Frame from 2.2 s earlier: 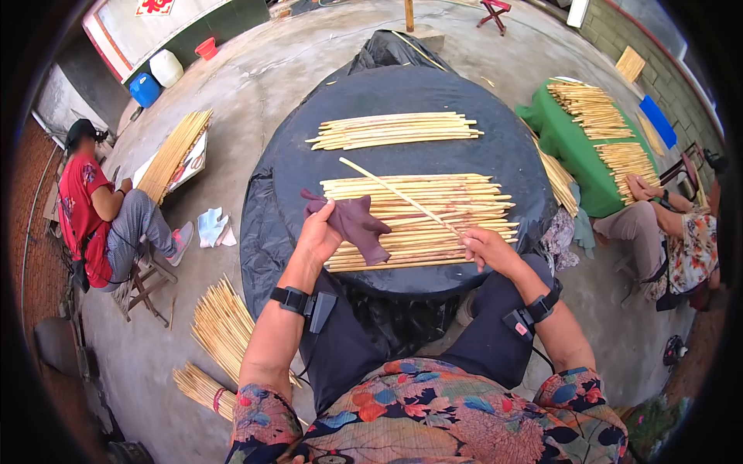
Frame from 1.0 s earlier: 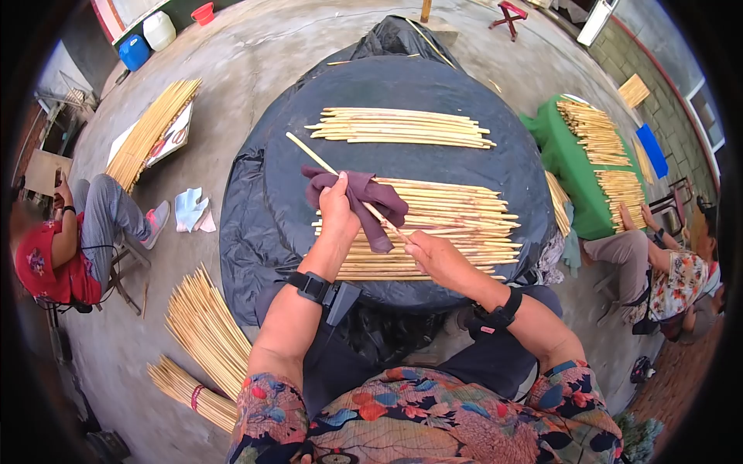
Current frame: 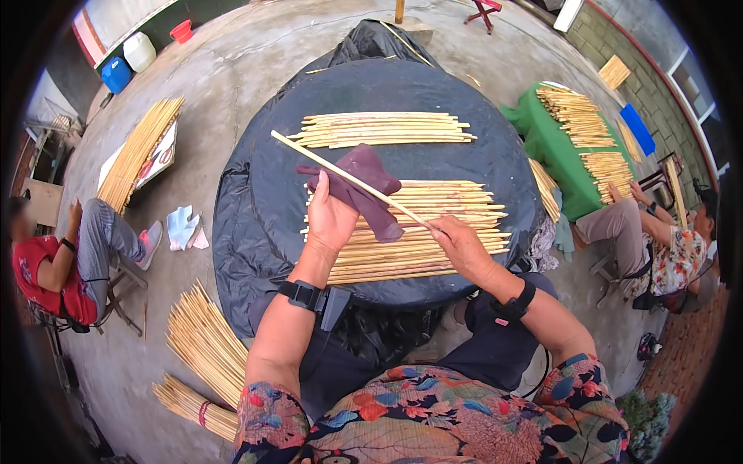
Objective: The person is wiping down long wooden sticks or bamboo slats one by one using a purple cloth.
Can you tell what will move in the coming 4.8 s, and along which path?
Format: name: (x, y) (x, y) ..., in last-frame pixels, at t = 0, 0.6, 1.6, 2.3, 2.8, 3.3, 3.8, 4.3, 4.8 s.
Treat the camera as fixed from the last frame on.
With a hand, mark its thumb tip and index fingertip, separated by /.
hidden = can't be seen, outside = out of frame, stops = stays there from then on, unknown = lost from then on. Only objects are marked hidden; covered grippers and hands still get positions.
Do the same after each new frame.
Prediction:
purple cloth: (363, 186) (367, 213) (297, 188) (347, 191) (318, 190) (269, 186) (284, 188) (294, 188) (319, 192)
long pale wooden stick: (353, 180) (334, 183) (394, 162) (304, 152) (328, 196) (401, 188) hidden hidden hidden
left hand: (323, 167)/(351, 157) (350, 182)/(361, 181) (260, 170)/(270, 165) (331, 166)/(340, 167) (286, 164)/(297, 163) (231, 176)/(245, 166) (240, 174)/(254, 164) (255, 167)/(266, 162) (284, 166)/(293, 164)
right hand: (436, 233)/(431, 223) (385, 237)/(390, 229) (470, 195)/(469, 196) (358, 201)/(357, 215) (404, 229)/(412, 237) (489, 205)/(493, 202) (464, 204)/(464, 200) (457, 205)/(454, 198) (457, 185)/(450, 181)

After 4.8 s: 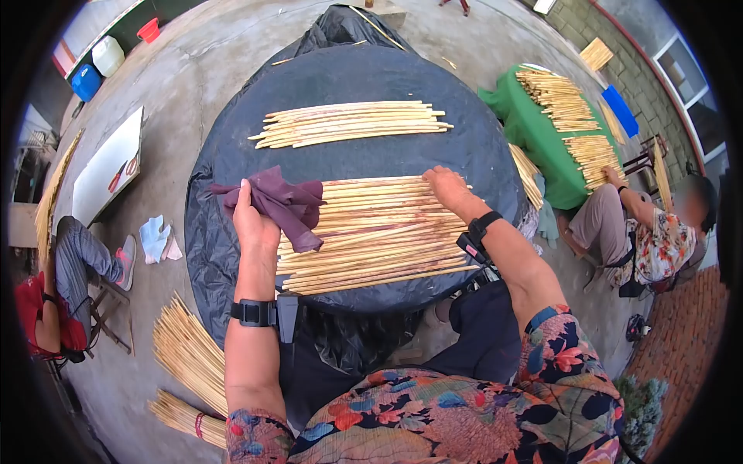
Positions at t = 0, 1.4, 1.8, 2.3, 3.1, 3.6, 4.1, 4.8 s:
purple cloth: (283, 203) (322, 213) (324, 210) (305, 193) (248, 214) (219, 214) (250, 202) (291, 219)
long pale wooden stick: hidden (373, 151) (367, 156) (274, 176) (302, 240) (352, 234) (306, 201) (276, 208)
left hand: (242, 178)/(253, 175) (295, 186)/(307, 185) (293, 182)/(309, 181) (283, 177)/(300, 165) (210, 196)/(219, 193) (177, 207)/(196, 185) (201, 195)/(231, 169) (264, 191)/(272, 189)
right hand: (435, 181)/(426, 176) (396, 143)/(394, 141) (386, 160)/(383, 153) (325, 201)/(323, 186) (374, 271)/(363, 250) (435, 279)/(424, 270) (371, 244)/(362, 231) (316, 243)/(306, 227)

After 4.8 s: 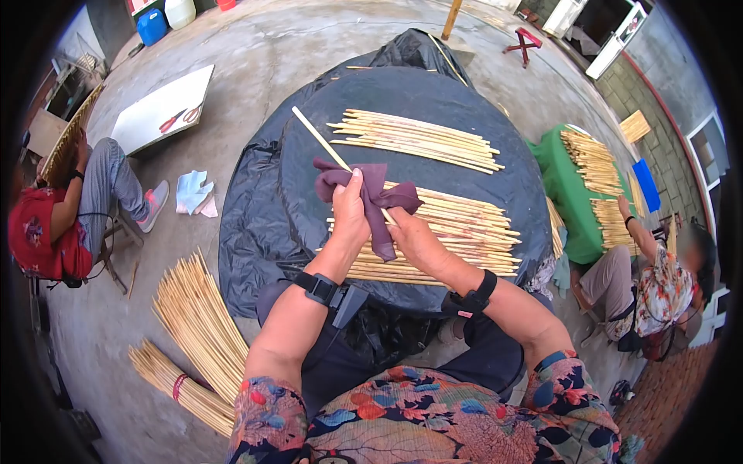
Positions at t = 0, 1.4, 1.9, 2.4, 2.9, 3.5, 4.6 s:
purple cloth: (371, 198) (346, 162) (369, 188) (377, 206) (319, 177) (396, 196) (414, 229)
long pale wooden stick: (362, 184) (440, 230) (395, 217) (381, 205) (427, 235) (389, 189) (424, 200)
left hand: (355, 167)/(361, 168) (298, 146)/(329, 130) (345, 158)/(356, 153) (359, 171)/(368, 177) (284, 153)/(299, 148) (381, 166)/(391, 165) (426, 204)/(426, 205)
right hand: (389, 225)/(384, 209) (476, 269)/(463, 274) (424, 243)/(411, 253) (390, 218)/(389, 229) (479, 272)/(480, 278) (408, 229)/(401, 241) (445, 215)/(425, 209)

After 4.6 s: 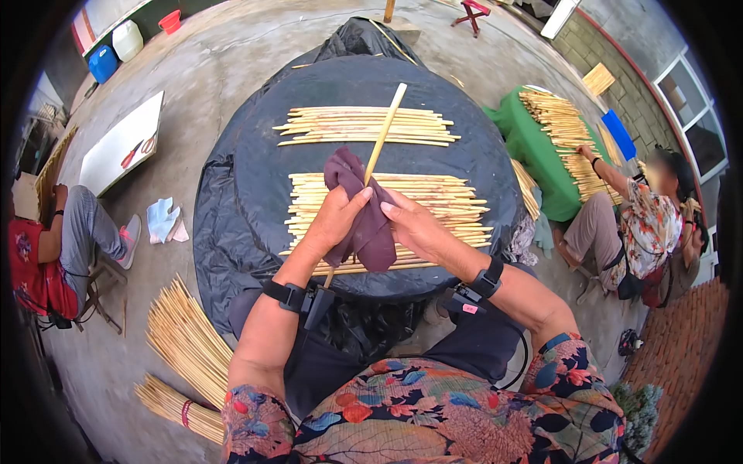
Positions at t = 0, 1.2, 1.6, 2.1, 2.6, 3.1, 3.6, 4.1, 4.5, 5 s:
purple cloth: (362, 215) (340, 183) (286, 180) (329, 174) (322, 193) (282, 186) (280, 183) (313, 190) (339, 200) (282, 178)
long pale wooden stick: (366, 183) (389, 198) (451, 139) (324, 96) (290, 157) (323, 204) (362, 217) (317, 189) (299, 179) (332, 202)
left hand: (368, 188)/(372, 188) (351, 210)/(336, 209) (301, 186)/(291, 187) (281, 154)/(309, 139) (298, 161)/(308, 161) (245, 160)/(259, 160) (243, 161)/(256, 158) (279, 165)/(295, 163) (316, 172)/(329, 170) (245, 158)/(256, 157)
right hand: (388, 194)/(368, 192) (494, 180)/(492, 171) (544, 170)/(545, 161) (413, 181)/(401, 189) (340, 209)/(341, 228) (416, 251)/(422, 255) (450, 255)/(446, 241) (415, 224)/(412, 212) (375, 210)/(371, 202) (426, 240)/(420, 234)

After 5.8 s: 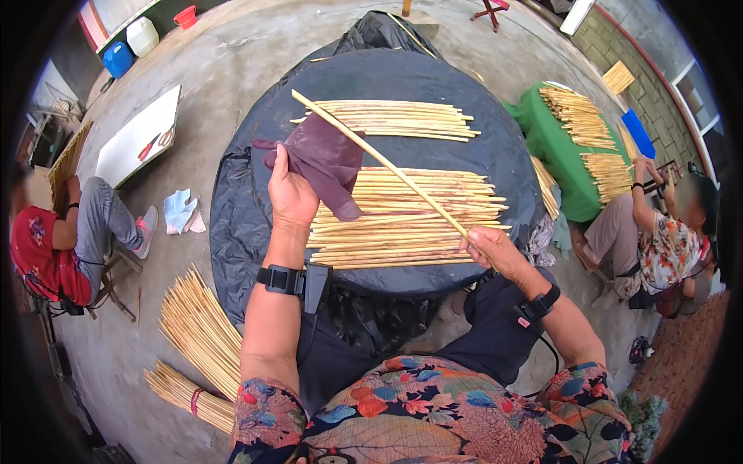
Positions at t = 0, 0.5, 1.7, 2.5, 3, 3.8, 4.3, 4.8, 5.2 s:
purple cloth: (322, 159) (360, 183) (281, 176) (315, 179) (330, 180) (355, 183) (340, 166) (316, 181) (269, 179)
long pale wooden stick: (384, 161) (340, 167) (396, 170) (380, 169) hidden hidden hidden hidden hidden
long pale wooden stick: (384, 132) (384, 132) (384, 132) (384, 132) (381, 133) (345, 117) (288, 123) (258, 145) (320, 202)
left hand: (279, 142)/(304, 127) (331, 152)/(348, 150) (247, 154)/(259, 150) (286, 151)/(296, 150) (307, 154)/(315, 155) (338, 153)/(345, 156) (320, 143)/(331, 144) (285, 153)/(296, 156) (239, 160)/(250, 160)
right hand: (472, 230)/(464, 247) (393, 203)/(388, 225) (470, 186)/(466, 182) (453, 169)/(449, 166) (429, 139)/(427, 136) (413, 155)/(415, 154) (361, 172)/(365, 176) (340, 194)/(348, 200) (441, 244)/(445, 241)

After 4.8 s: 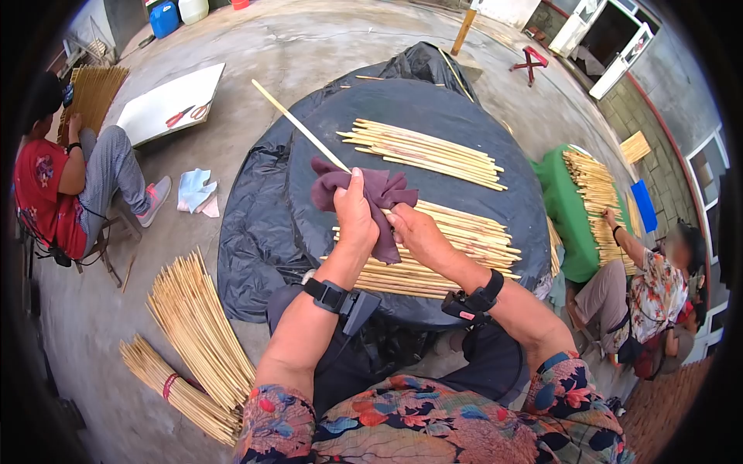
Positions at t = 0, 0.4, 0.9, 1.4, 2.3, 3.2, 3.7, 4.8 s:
purple cloth: (371, 200) (320, 185) (318, 181) (361, 178) (334, 192) (349, 172) (392, 199) (345, 189)
long pale wooden stick: (324, 150) (379, 221) (469, 203) (371, 151) (366, 213) (448, 195) (364, 156) (523, 216)
left hand: (347, 165)/(357, 171) (294, 158)/(305, 161) (289, 154)/(306, 147) (318, 153)/(351, 141) (307, 155)/(316, 157) (311, 153)/(336, 142) (367, 166)/(380, 163) (315, 161)/(337, 155)
right hand: (393, 218)/(397, 225) (474, 282)/(477, 280) (539, 292)/(540, 286) (450, 239)/(447, 233) (449, 286)/(446, 273) (509, 288)/(508, 277) (412, 244)/(409, 243) (552, 311)/(549, 307)

